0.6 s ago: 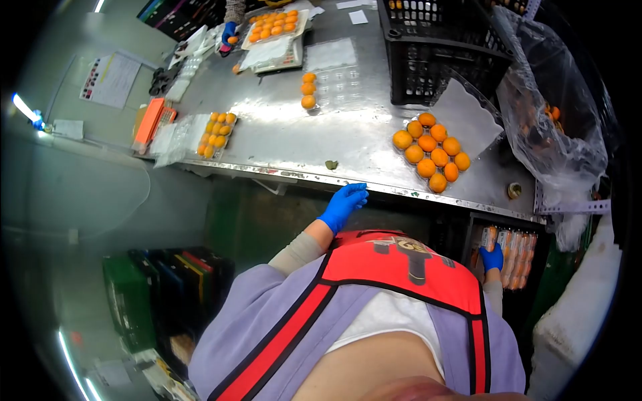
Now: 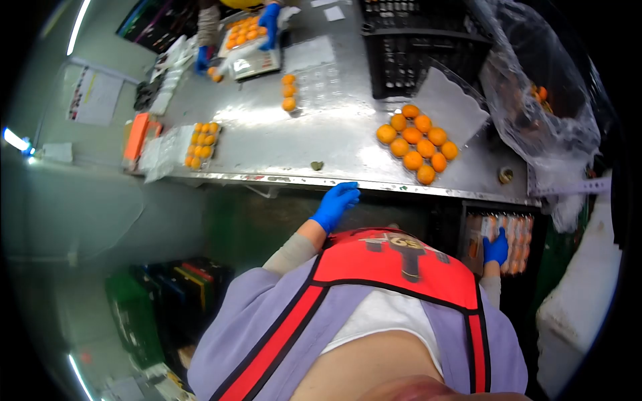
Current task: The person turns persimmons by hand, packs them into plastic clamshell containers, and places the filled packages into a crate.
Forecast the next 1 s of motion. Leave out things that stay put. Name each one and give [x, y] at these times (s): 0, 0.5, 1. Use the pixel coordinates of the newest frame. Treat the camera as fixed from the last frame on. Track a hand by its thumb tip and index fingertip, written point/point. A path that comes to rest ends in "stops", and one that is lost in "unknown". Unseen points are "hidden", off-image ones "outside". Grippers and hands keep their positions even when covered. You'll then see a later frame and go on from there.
left hand: [355, 192]/[356, 185] [329, 183]/[331, 177] [312, 164]/[318, 160]
right hand: [486, 239]/[501, 228] [466, 160]/[479, 149] [442, 165]/[456, 159]

